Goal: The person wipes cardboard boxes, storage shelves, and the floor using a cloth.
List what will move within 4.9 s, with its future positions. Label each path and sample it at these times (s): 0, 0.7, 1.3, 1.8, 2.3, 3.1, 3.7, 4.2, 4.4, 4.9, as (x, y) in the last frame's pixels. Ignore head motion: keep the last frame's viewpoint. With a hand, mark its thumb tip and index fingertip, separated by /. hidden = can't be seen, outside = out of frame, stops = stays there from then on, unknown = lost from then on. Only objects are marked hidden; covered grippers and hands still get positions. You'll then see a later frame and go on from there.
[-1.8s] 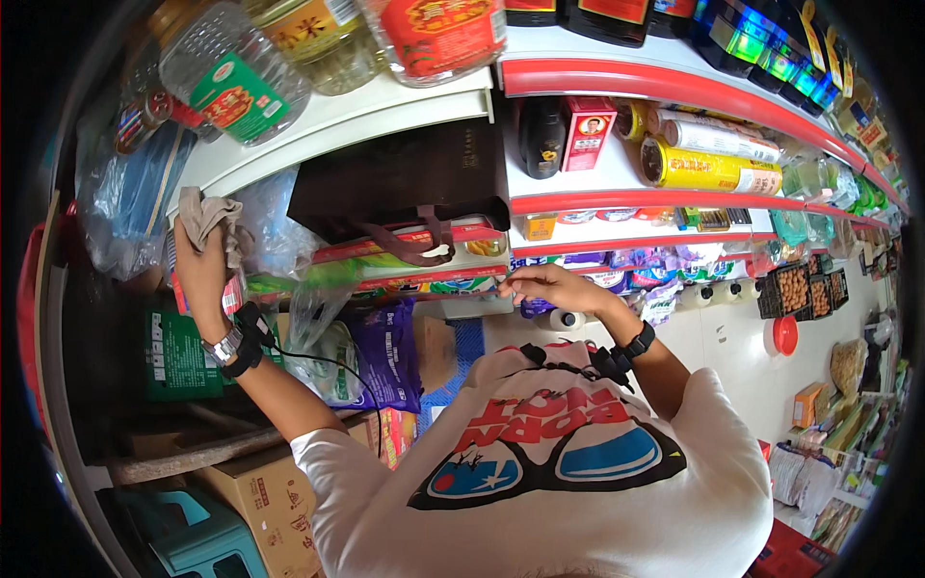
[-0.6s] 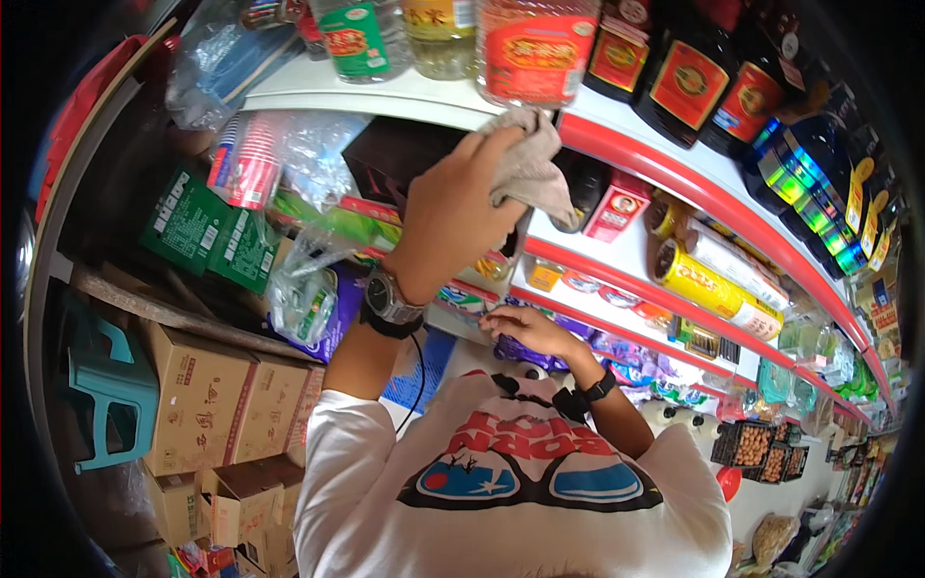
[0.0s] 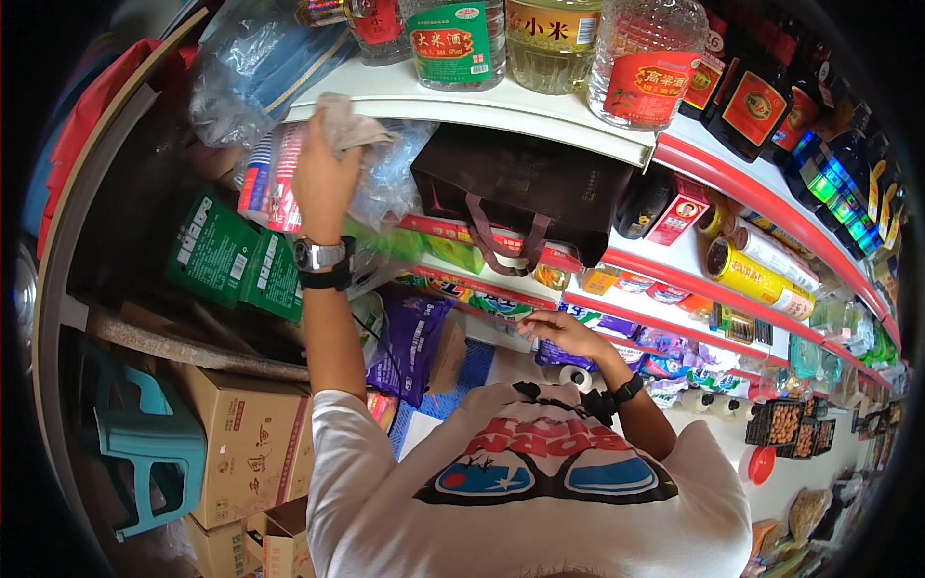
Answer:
beige cleaning cloth: (350, 124) (392, 130) (567, 161) (619, 180) (653, 244) (621, 370) (602, 275) (645, 285) (689, 298) (778, 338)
left hand: (357, 143)/(324, 108) (405, 145)/(385, 130) (574, 179)/(552, 161) (617, 202)/(607, 145) (657, 258)/(637, 214) (627, 360)/(623, 336) (561, 337)/(563, 332) (598, 343)/(600, 340) (624, 330)/(626, 328) (685, 281)/(684, 280)
right hand: (532, 326)/(519, 325) (522, 338)/(515, 332) (574, 348)/(565, 338) (630, 374)/(616, 361) (666, 376)/(658, 360) (618, 372)/(618, 355) (617, 265)/(597, 270) (651, 267)/(642, 272) (694, 285)/(687, 285) (792, 327)/(783, 323)

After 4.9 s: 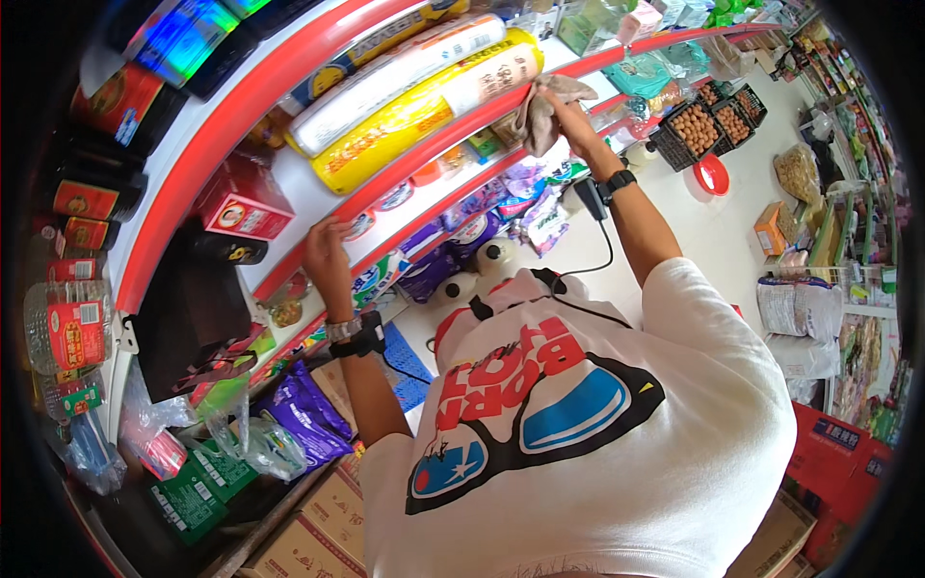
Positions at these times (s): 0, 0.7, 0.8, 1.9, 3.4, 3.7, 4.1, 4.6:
beige cleaning cloth: (545, 110) (546, 108) (515, 121) (290, 296) (497, 191) (470, 212) (366, 298) (397, 269)
left hand: (331, 223)/(337, 217) (307, 255)/(309, 251) (300, 268)/(299, 264) (280, 360)/(282, 352) (407, 315)/(410, 310) (402, 335)/(404, 330) (368, 383)/(370, 379) (376, 411)/(378, 406)
right hand: (543, 87)/(542, 87) (561, 80)/(532, 88) (534, 90)/(505, 94) (274, 295)/(286, 290) (480, 169)/(476, 180) (448, 191)/(463, 192) (348, 280)/(360, 279) (372, 263)/(376, 277)

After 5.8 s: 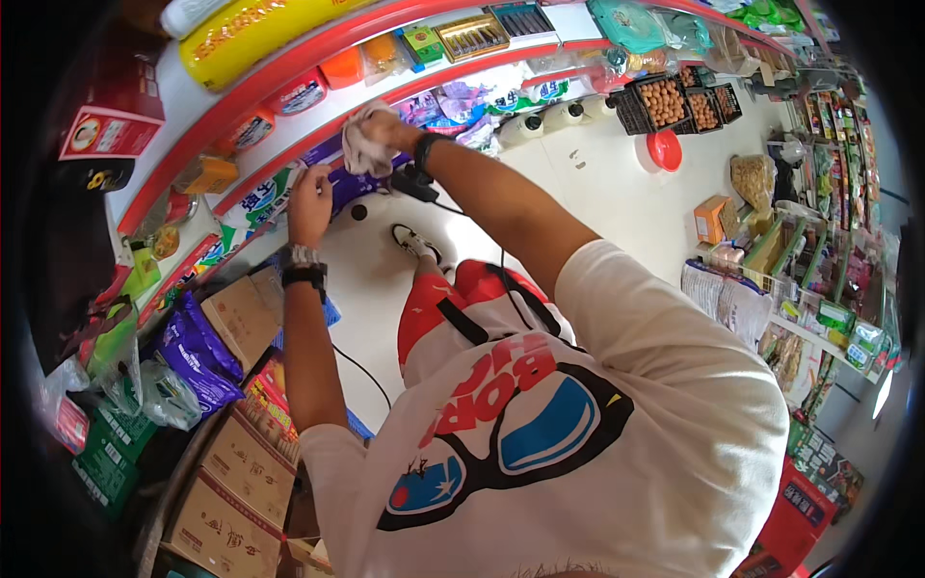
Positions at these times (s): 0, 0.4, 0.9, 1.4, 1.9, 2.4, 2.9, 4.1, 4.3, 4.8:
beige cleaning cloth: (366, 142) (447, 101) (564, 69) (455, 98) (283, 191) (465, 93) (355, 149) (504, 348) (451, 387) (337, 445)
left hand: (325, 174)/(327, 166) (367, 109)/(368, 104) (381, 97)/(380, 95) (320, 162)/(318, 155) (282, 249)/(281, 242) (296, 192)/(298, 185) (319, 252)/(320, 246) (488, 353)/(486, 326) (437, 386)/(434, 374) (327, 440)/(323, 428)
right hand: (354, 124)/(360, 137) (438, 78)/(429, 85) (552, 50)/(551, 58) (438, 79)/(442, 79) (265, 173)/(270, 171) (447, 78)/(451, 78) (341, 128)/(343, 126) (516, 351)/(500, 342) (454, 389)/(442, 376) (323, 443)/(331, 435)

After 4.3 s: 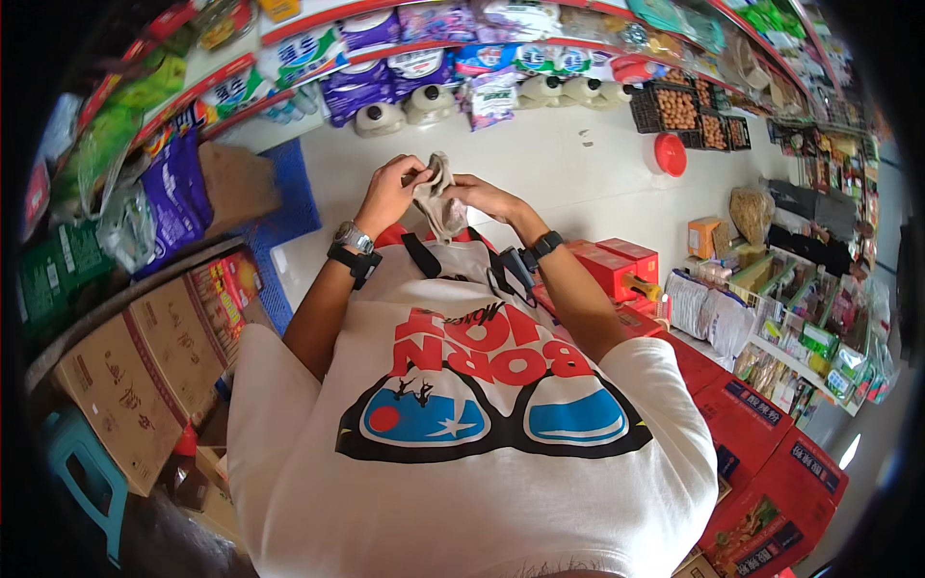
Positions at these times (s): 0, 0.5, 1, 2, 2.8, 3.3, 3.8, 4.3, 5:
beige cleaning cloth: (439, 194) (283, 284) (268, 289) (249, 381) (220, 398) (255, 401) (317, 388) (301, 309) (283, 230)
left hand: (425, 182)/(426, 168) (274, 280)/(274, 265) (265, 292)/(263, 283) (236, 383)/(234, 377) (219, 405)/(213, 396) (251, 412)/(248, 402) (314, 397)/(306, 393) (299, 326)/(293, 310) (291, 261)/(289, 261)
right hand: (443, 192)/(432, 189) (269, 269)/(281, 271) (276, 288)/(273, 275) (257, 375)/(258, 370) (228, 396)/(228, 393) (263, 399)/(262, 395) (324, 388)/(326, 385) (315, 312)/(314, 309) (300, 213)/(301, 209)

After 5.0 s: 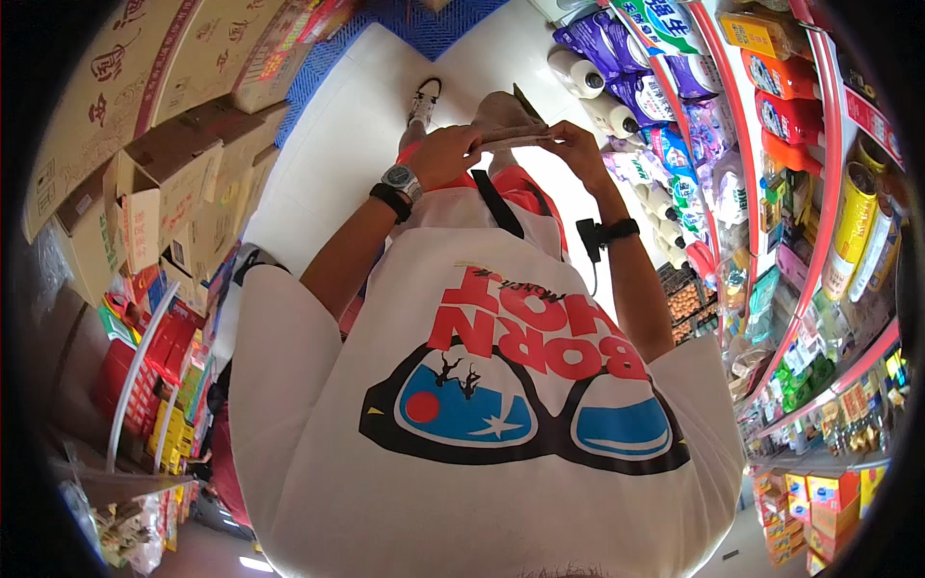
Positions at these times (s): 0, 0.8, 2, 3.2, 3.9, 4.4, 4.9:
beige cleaning cloth: (509, 124) (570, 127) (475, 106) (556, 126) (475, 126) (543, 59) (478, 101)
left hand: (480, 155)/(475, 149) (549, 135)/(554, 124) (477, 74)/(482, 76) (487, 64)/(502, 66) (486, 62)/(501, 64) (483, 59)/(500, 63) (450, 78)/(460, 79)
right hand: (541, 142)/(544, 138) (597, 149)/(600, 140) (478, 115)/(480, 112) (553, 115)/(563, 113) (467, 132)/(467, 121) (537, 63)/(544, 56) (470, 108)/(468, 95)

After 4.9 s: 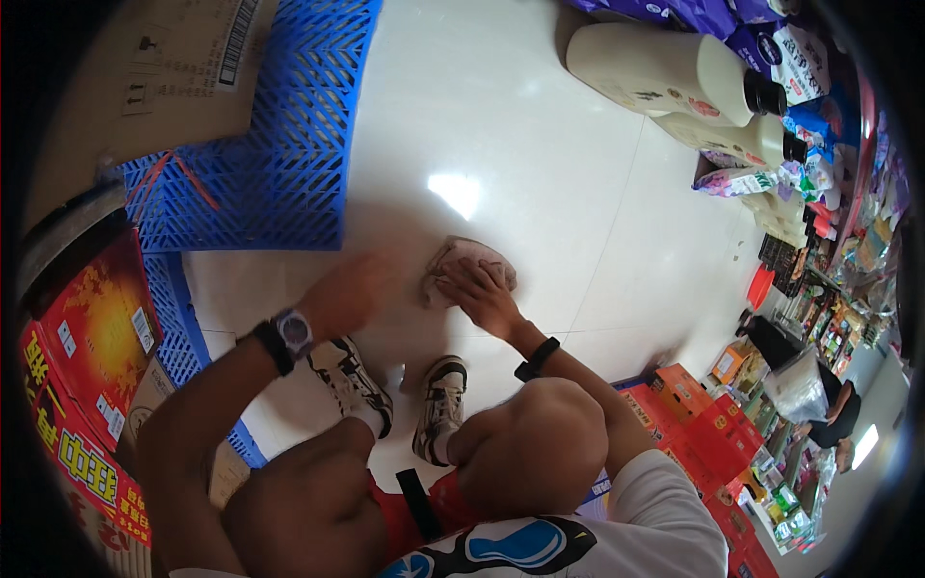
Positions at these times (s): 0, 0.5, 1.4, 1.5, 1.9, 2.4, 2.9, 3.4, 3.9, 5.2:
beige cleaning cloth: (467, 270) (453, 10) (495, 234) (511, 223) (528, 42) (514, 94) (639, 163) (554, 197) (580, 324) (632, 289)
left hand: (375, 293)/(397, 271) (344, 325)/(355, 306) (350, 323)/(363, 307) (349, 327)/(361, 312) (347, 333)/(358, 325) (360, 320)/(369, 312) (373, 311)/(385, 303) (405, 303)/(425, 296) (392, 292)/(428, 264) (383, 277)/(429, 264)
right hand: (462, 294)/(440, 276) (448, 22)/outside (485, 265)/(462, 242) (500, 249)/(491, 220) (506, 50)/(511, 23) (518, 118)/(502, 89) (621, 159)/(636, 142) (553, 228)/(545, 212) (571, 330)/(582, 318) (619, 292)/(626, 281)

